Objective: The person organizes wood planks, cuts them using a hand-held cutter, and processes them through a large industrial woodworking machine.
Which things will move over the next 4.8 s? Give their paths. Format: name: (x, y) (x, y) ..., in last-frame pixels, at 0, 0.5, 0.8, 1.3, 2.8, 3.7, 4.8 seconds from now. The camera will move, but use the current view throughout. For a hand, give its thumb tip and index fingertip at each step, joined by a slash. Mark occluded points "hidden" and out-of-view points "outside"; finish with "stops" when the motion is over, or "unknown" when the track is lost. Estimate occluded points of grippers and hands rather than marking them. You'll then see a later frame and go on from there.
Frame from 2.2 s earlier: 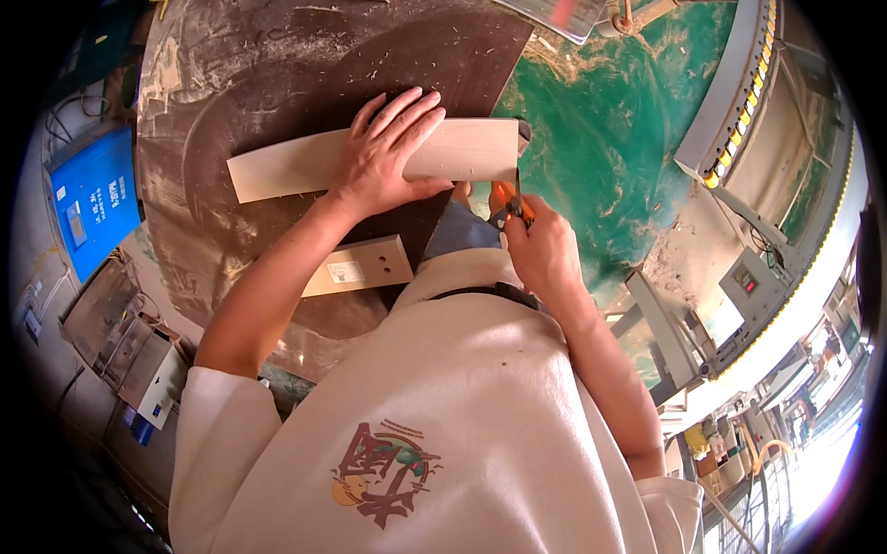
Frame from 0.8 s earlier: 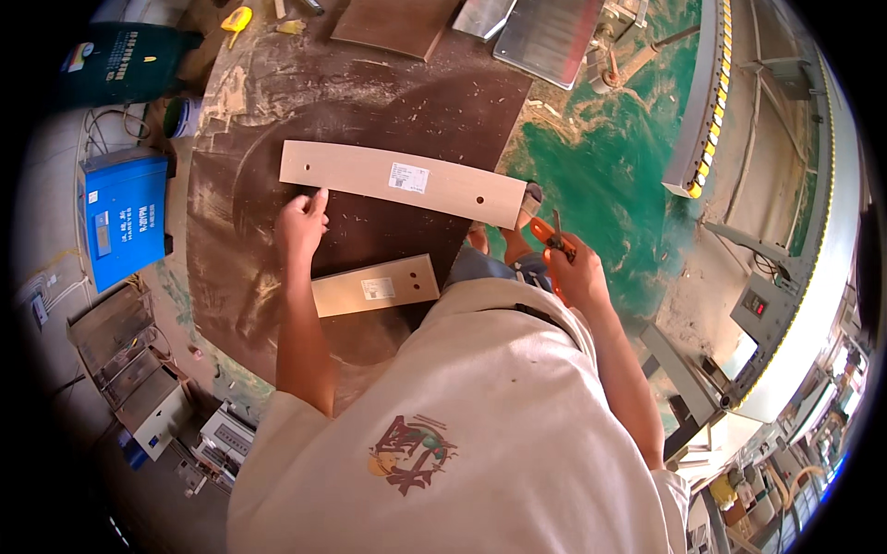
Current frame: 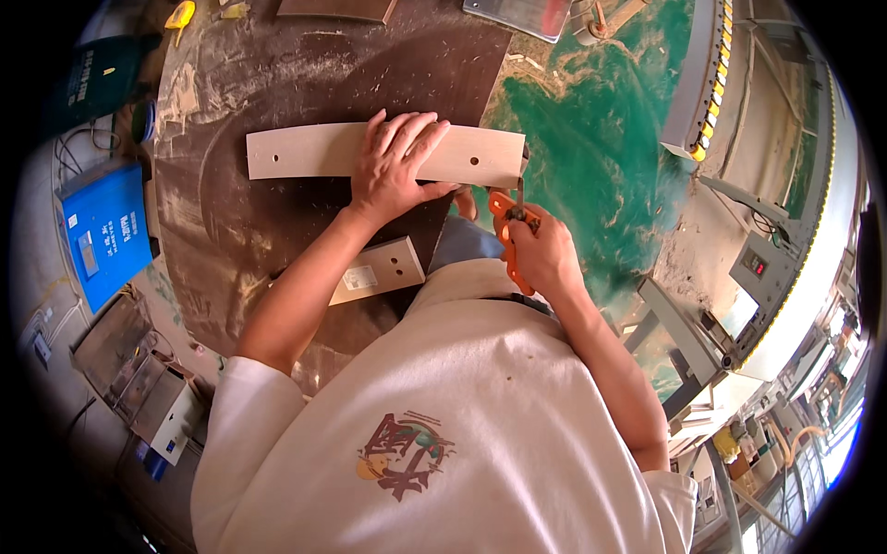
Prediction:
long wood plank with two holes: (388, 150) (392, 144) (394, 145) (407, 154) (391, 154) (360, 196) (778, 258)
orange hand-held cutter: (514, 233) (514, 231) (509, 224) (526, 233) (508, 212) (299, 114) (299, 114)
left hand: (454, 178)/(444, 122) (448, 175)/(444, 124) (448, 176)/(443, 123) (441, 160)/(429, 141) (451, 178)/(445, 123) (406, 191)/(404, 144) (747, 193)/(740, 173)
right hand: (520, 221)/(513, 215) (518, 223)/(512, 217) (510, 211)/(509, 216) (530, 224)/(526, 219) (511, 214)/(513, 215) (431, 124)/(428, 111) (753, 228)/(738, 230)

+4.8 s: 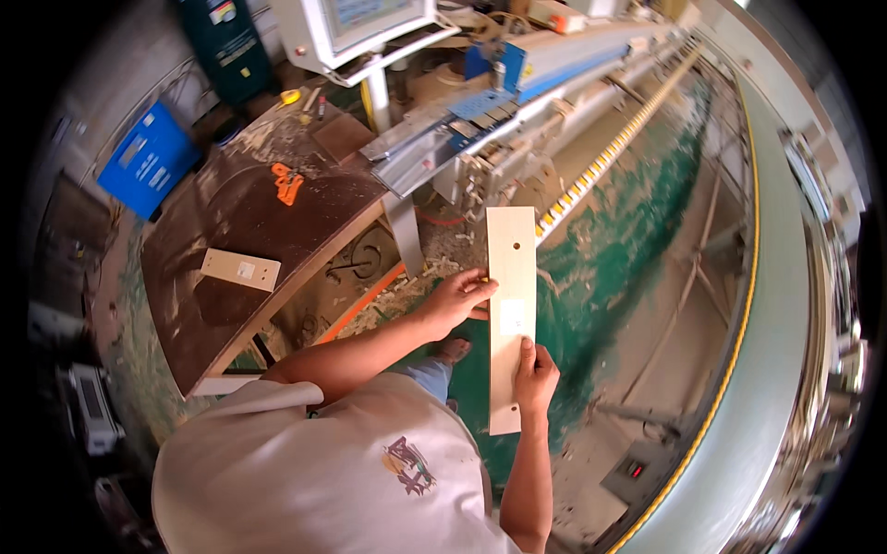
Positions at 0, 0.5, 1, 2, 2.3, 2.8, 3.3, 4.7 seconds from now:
long wood plank with two holes: (511, 319) (480, 136) (476, 108) (541, 89) (559, 83) (603, 76) (600, 67) (600, 67)
short wood plank with four holes: (241, 269) (241, 269) (241, 269) (241, 269) (241, 269) (241, 269) (241, 269) (463, 164)
left hand: (493, 283)/(501, 279) (468, 174)/(476, 178) (476, 161)/(482, 169) (513, 136)/(515, 147) (528, 129)/(531, 139) (535, 110)/(536, 121) (404, 250)/(411, 252) (461, 184)/(459, 192)
right hand: (529, 338)/(524, 354) (511, 194)/(518, 211) (499, 154)/(502, 170) (523, 122)/(528, 139) (537, 115)/(540, 132) (573, 97)/(571, 100) (585, 188)/(580, 196) (475, 169)/(473, 181)

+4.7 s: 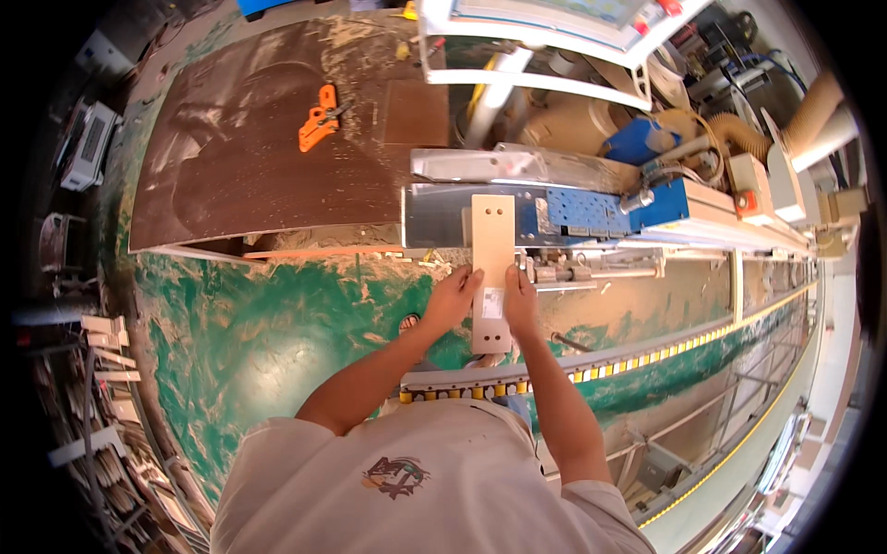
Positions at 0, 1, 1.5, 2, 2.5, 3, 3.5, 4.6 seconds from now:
short wood plank with four holes: (492, 274) (599, 259) (650, 266) (675, 256) (706, 323) hidden hidden hidden
left hand: (481, 275)/(477, 273) (556, 248)/(550, 261) (596, 251)/(591, 261) (611, 226)/(605, 235) (542, 452)/(534, 449) (452, 477)/(451, 468) outside outside
right hand: (512, 268)/(503, 270) (588, 243)/(570, 257) (626, 246)/(611, 261) (668, 276)/(664, 274) (494, 515)/(491, 510) outside outside outside

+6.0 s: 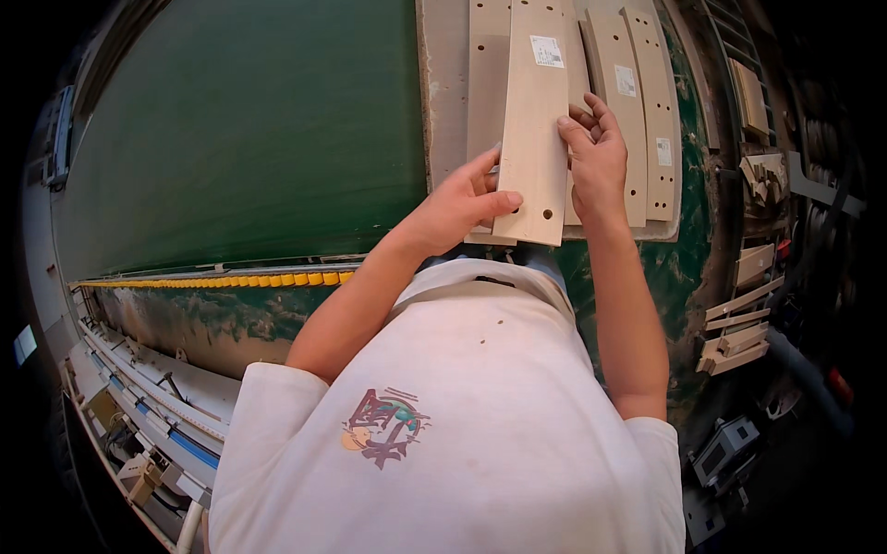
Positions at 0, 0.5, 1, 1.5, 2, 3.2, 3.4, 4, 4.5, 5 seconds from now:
wood plank with central label and four holes: (538, 97) (497, 120) (498, 119) (498, 119) hidden hidden hidden hidden hidden hidden
narrow wood plank with end label: (575, 69) (575, 69) (569, 93) (566, 89) (513, 107) (533, 105) (533, 105) hidden hidden hidden
wide wood plank with two holes: (622, 114) (622, 114) (622, 114) (622, 114) (622, 114) (618, 123) (620, 111) (524, 99) (528, 98) hidden
long wood plank with many holes: (657, 111) (657, 111) (657, 111) (657, 111) (657, 111) (657, 111) (657, 111) (657, 111) (630, 109) (527, 79)
left hand: (521, 198)/(521, 158) (485, 208)/(472, 177) (491, 187)/(465, 140) (493, 186)/(470, 136) (501, 159)/(485, 137) (608, 143)/(584, 120) (607, 141)/(573, 113) (518, 119)/(495, 98) (515, 119)/(490, 96) (486, 108)/(490, 105)
right hand: (563, 115)/(578, 99) (525, 154)/(538, 131) (551, 167)/(574, 133) (550, 167)/(579, 135) (504, 190)/(529, 150) (626, 154)/(627, 127) (626, 152)/(624, 119) (609, 131)/(625, 112) (614, 163)/(630, 137) (515, 169)/(530, 141)

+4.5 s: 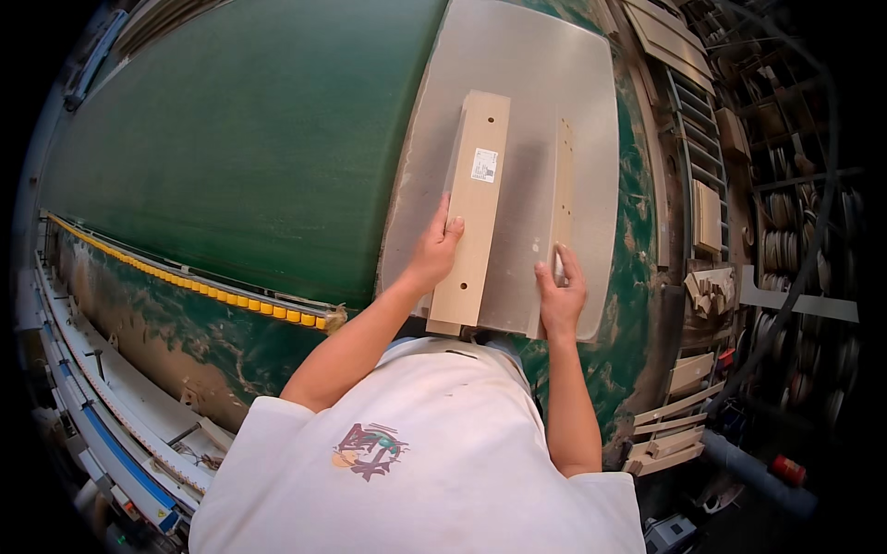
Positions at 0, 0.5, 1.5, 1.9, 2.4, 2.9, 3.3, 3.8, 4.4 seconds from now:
long wood plank with many holes: (561, 222) (471, 187) (542, 194) (597, 208) (617, 212) (606, 210) (596, 213) (620, 194) (654, 144)
left hand: (459, 218)/(446, 195) (437, 205)/(445, 203) (523, 203)/(532, 215) (582, 217)/(576, 212) (578, 260)/(574, 252) (565, 285)/(563, 277) (568, 287)/(569, 277) (621, 229)/(624, 235) (619, 129)/(625, 121)
right hand: (536, 266)/(557, 246) (446, 258)/(464, 238) (559, 238)/(529, 238) (593, 241)/(574, 238) (576, 248)/(565, 237) (595, 300)/(585, 288) (606, 300)/(591, 298) (652, 227)/(643, 240) (671, 145)/(670, 155)

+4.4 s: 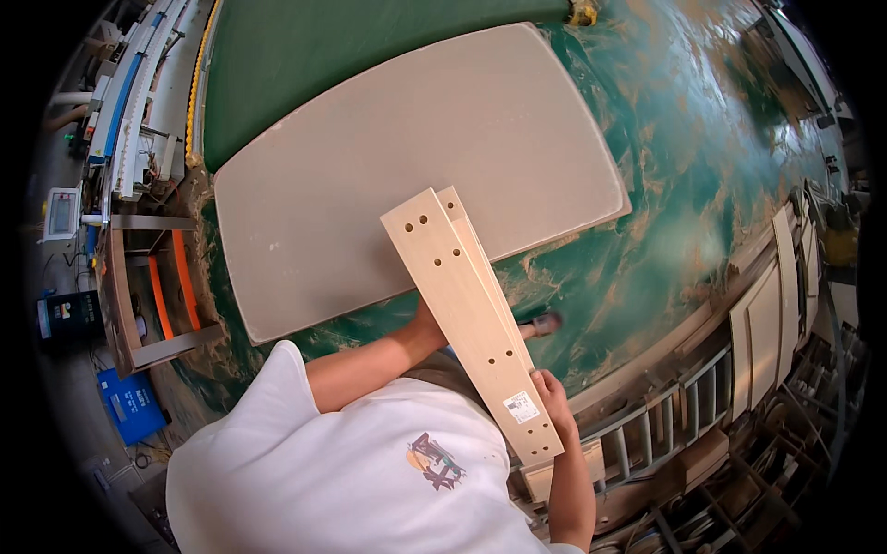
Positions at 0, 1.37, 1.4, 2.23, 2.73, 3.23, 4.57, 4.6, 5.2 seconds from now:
long wood plank with many holes: (485, 339) (775, 113) (776, 103) (746, 16) outside outside outside stops
left hand: (447, 273)/(469, 277) (754, 63)/(760, 89) (755, 58)/(762, 84) outside unknown
right hand: (534, 373)/(526, 379) (789, 140)/(784, 142) (790, 133)/(784, 135) (765, 42)/(762, 45) outside outside outside outside outside

